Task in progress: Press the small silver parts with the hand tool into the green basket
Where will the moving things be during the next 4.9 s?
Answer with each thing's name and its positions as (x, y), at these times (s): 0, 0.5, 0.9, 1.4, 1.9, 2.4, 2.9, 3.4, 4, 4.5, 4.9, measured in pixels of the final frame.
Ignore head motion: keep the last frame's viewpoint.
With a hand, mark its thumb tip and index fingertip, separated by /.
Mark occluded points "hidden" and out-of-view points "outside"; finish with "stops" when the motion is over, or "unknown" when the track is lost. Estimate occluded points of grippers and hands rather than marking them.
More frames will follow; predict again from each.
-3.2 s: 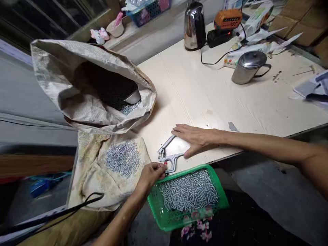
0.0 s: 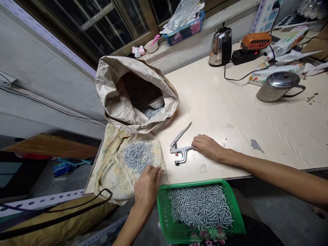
silver hand press pliers: (180, 149) (181, 148) (181, 149) (180, 151) (180, 151) (182, 155) (181, 155) (189, 152) (180, 149) (182, 156) (184, 153)
small silver pin: hidden hidden hidden (176, 159) (176, 160) (179, 165) (180, 166) hidden hidden hidden hidden
left hand: (161, 171)/(163, 171) (153, 158)/(156, 160) (154, 157)/(157, 158) (177, 158)/(176, 160) (179, 157)/(176, 163) (182, 163)/(178, 168) (185, 163)/(178, 169) (193, 152)/(190, 138) (193, 153)/(195, 149) (174, 156)/(175, 154) (173, 164)/(175, 166)
right hand: (193, 146)/(195, 149) (193, 146)/(195, 148) (192, 146)/(195, 148) (194, 145)/(197, 149) (195, 144)/(197, 149) (196, 157)/(185, 136) (197, 155)/(188, 137) (196, 154)/(192, 140) (194, 142)/(195, 138) (196, 131)/(196, 135) (201, 130)/(201, 133)

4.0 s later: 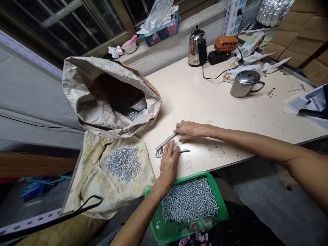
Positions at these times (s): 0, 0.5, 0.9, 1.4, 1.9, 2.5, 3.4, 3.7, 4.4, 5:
silver hand press pliers: (165, 150) (168, 156) (170, 152) (170, 153) (171, 152) (169, 154) (171, 155) (170, 155) (176, 148) (165, 153)
small silver pin: hidden hidden hidden hidden (157, 157) (167, 162) (167, 166) (167, 166) hidden hidden
left hand: (178, 152)/(180, 147) (159, 157)/(160, 155) (159, 165)/(162, 167) (138, 153)/(140, 155) (154, 155)/(154, 156) (168, 162)/(167, 164) (171, 162)/(167, 168) (168, 163)/(165, 168) (179, 148)/(178, 145) (184, 158)/(187, 150)
right hand: (179, 141)/(179, 137) (179, 130)/(180, 134) (183, 128)/(184, 132) (184, 128)/(183, 132) (179, 155)/(181, 152) (180, 150)/(181, 153) (184, 154)/(173, 136) (183, 154)/(179, 142) (181, 147)/(182, 145) (179, 131)/(179, 133)

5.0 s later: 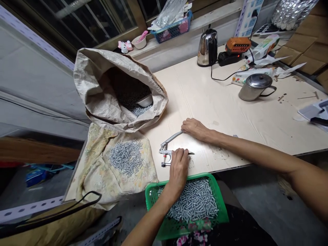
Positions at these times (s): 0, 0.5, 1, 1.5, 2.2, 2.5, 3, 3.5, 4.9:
silver hand press pliers: (168, 151) (170, 151) (167, 152) (167, 151) (166, 151) (170, 154) (171, 156) (174, 161) (176, 160)
small silver pin: hidden hidden hidden hidden (160, 158) (164, 163) (165, 165) (169, 171) hidden
right hand: (184, 130)/(184, 132) (182, 129)/(184, 132) (182, 129)/(183, 133) (182, 129)/(183, 132) (182, 125)/(180, 131) (183, 125)/(181, 132) (184, 128)/(183, 134) (183, 144)/(181, 139) (190, 163)/(181, 138)

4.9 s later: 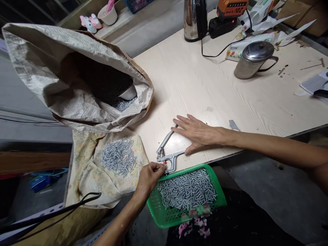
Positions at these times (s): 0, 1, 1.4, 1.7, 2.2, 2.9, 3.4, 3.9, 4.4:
silver hand press pliers: (169, 156) (179, 149) (161, 148) (162, 154) (168, 153) (169, 140) stops
left hand: (166, 166)/(165, 170) (180, 150)/(180, 146) (177, 152)/(178, 142) (181, 157)/(183, 148) (155, 163)/(157, 165) (157, 177)/(159, 179) (133, 161)/(135, 162) (153, 151)/(152, 153) (153, 152)/(159, 150)
right hand: (185, 156)/(173, 131) (183, 146)/(183, 146) (180, 147)/(173, 137) (172, 133)/(171, 132) (171, 126)/(171, 130) (175, 116)/(176, 120) (175, 117)/(174, 119) (180, 140)/(182, 140) (180, 137)/(182, 139)

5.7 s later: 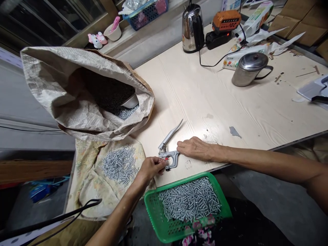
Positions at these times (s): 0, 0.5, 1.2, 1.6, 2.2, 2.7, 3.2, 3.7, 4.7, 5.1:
silver hand press pliers: (171, 152) (171, 155) (179, 150) (178, 148) (165, 153) (165, 152) (164, 153) (164, 152) (166, 156) (166, 160)
small silver pin: hidden hidden hidden hidden hidden hidden hidden (151, 163) (161, 165) (163, 172)
left hand: (170, 162)/(166, 166) (172, 165)/(168, 169) (182, 155)/(178, 140) (180, 148)/(181, 145) (180, 157)/(182, 152) (154, 160)/(154, 167) (136, 170)/(138, 173) (148, 162)/(150, 162) (161, 164)/(161, 167) (165, 170)/(162, 175)
right hand: (184, 147)/(183, 152) (188, 155)/(175, 132) (187, 151)/(183, 141) (182, 143)/(184, 146) (178, 127)/(180, 129) (180, 127)/(181, 130) (180, 127)/(181, 131) (179, 152)/(179, 154) (179, 153)/(179, 153) (179, 157)/(170, 139)

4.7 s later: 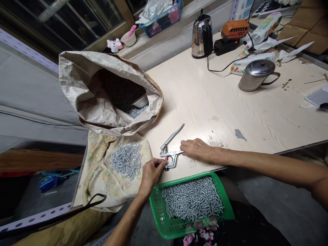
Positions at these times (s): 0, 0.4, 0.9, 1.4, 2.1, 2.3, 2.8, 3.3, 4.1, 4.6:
silver hand press pliers: (171, 153) (171, 157) (171, 158) (173, 159) (173, 159) (173, 159) (173, 159) (172, 160) (178, 139) (177, 149)
small silver pin: (167, 162) (168, 168) (171, 169) (171, 171) (171, 170) (171, 171) (171, 170) (171, 171) (173, 165) (174, 161)
left hand: (166, 160)/(166, 164) (170, 166)/(167, 172) (173, 167)/(170, 173) (174, 169)/(170, 175) (174, 170)/(170, 175) (174, 170)/(170, 174) (174, 170)/(170, 175) (172, 170)/(171, 174) (174, 163)/(177, 161) (173, 160)/(173, 161)
right hand: (184, 152)/(184, 151) (184, 155)/(176, 138) (185, 150)/(177, 148) (185, 160)/(172, 141) (184, 158)/(168, 137) (184, 158)/(170, 138) (183, 158)/(172, 140) (179, 158)/(176, 156) (188, 134)/(187, 135) (190, 143)/(192, 145)

